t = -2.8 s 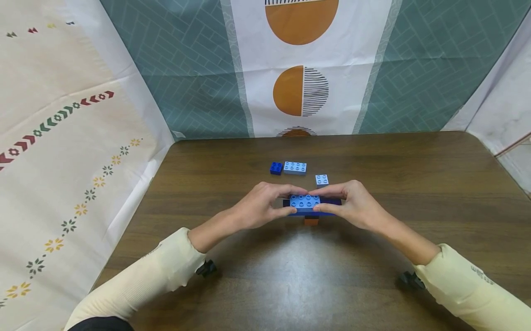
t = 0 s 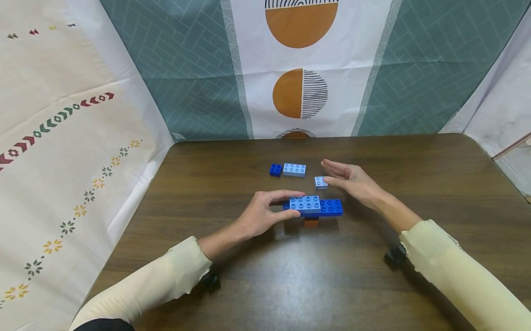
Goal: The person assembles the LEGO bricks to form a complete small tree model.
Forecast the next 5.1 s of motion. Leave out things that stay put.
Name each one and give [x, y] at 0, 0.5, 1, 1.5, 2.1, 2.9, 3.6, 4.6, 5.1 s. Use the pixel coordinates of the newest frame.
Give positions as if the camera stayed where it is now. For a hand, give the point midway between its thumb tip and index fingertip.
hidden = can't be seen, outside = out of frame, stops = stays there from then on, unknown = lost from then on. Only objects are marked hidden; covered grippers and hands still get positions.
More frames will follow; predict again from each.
pale blue 2x2 brick: [321, 183] [321, 183] [320, 184] [324, 184] [328, 188] [328, 203] stops
right hand: [322, 169] [320, 177] [318, 181] [320, 182] [325, 186] [323, 201] [321, 203] stops

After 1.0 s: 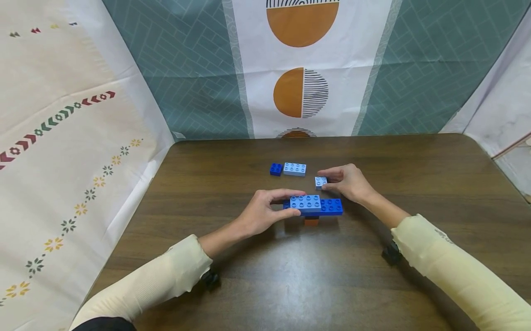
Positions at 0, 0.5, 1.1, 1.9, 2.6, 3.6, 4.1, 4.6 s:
pale blue 2x2 brick: [321, 183] [325, 183] [329, 187] [328, 201] stops
right hand: [319, 180] [321, 181] [325, 185] [324, 199] [322, 202] stops

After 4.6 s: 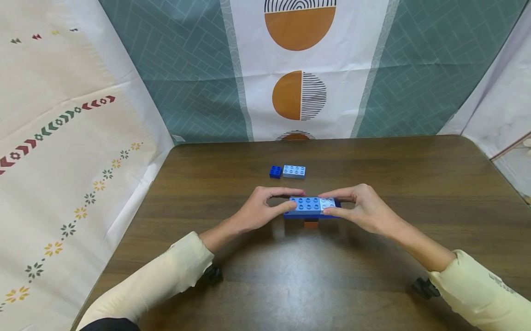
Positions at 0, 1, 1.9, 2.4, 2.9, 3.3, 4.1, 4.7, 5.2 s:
pale blue 2x4 brick: [294, 171] [294, 171] [295, 172] [291, 169] [294, 170] [302, 180] [313, 200] stops
left hand: [298, 198] [285, 162] [288, 169] [285, 166] [285, 169] [292, 179] [303, 200] stops

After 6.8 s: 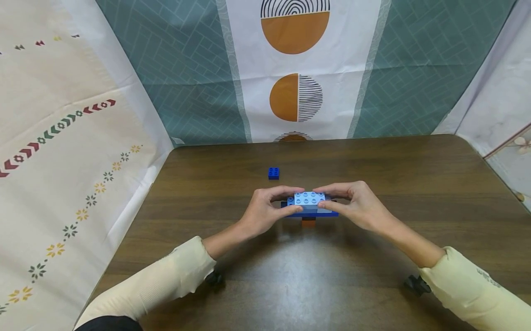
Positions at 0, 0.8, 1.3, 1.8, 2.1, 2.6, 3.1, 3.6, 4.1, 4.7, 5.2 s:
dark blue 2x2 brick: [274, 173] [274, 173] [274, 173] [274, 173] [274, 173] [274, 173] [274, 173] [274, 174] [278, 175] [290, 172] [308, 188]
left hand: [300, 201] [300, 202] [293, 187] [267, 156] [263, 158] [267, 165] [270, 168] [272, 170] [276, 172] [288, 170] [304, 185]

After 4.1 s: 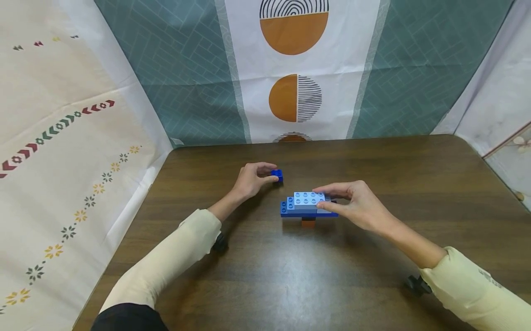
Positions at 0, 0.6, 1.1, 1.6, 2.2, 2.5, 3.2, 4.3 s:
dark blue 2x2 brick: [277, 176] [289, 172] [307, 189] [309, 193] stops
left hand: [275, 172] [287, 170] [303, 186] [308, 192] [307, 194] stops

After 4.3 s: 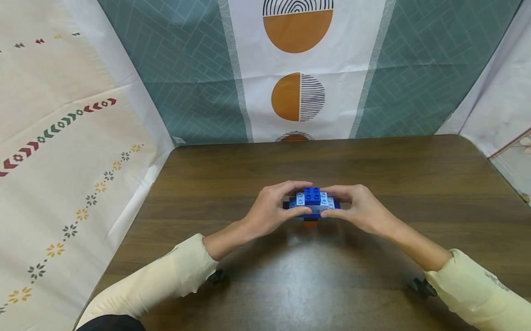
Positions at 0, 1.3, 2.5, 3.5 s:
LEGO tree base (blue bricks on orange trunk): [311, 217] [311, 216] [310, 206] [308, 199]
medium blue 2x4 brick: [300, 208] [302, 210] [303, 191] [299, 187]
pale blue 2x2 brick: [330, 205] [329, 207] [324, 190] [317, 186]
pale blue 2x4 brick: [313, 206] [312, 205] [310, 183] [305, 180]
dark blue 2x2 brick: [312, 196] [313, 195] [310, 173] [304, 174]
left hand: [309, 199] [285, 210] [284, 197] [283, 192]
right hand: [319, 203] [333, 210] [331, 197] [326, 191]

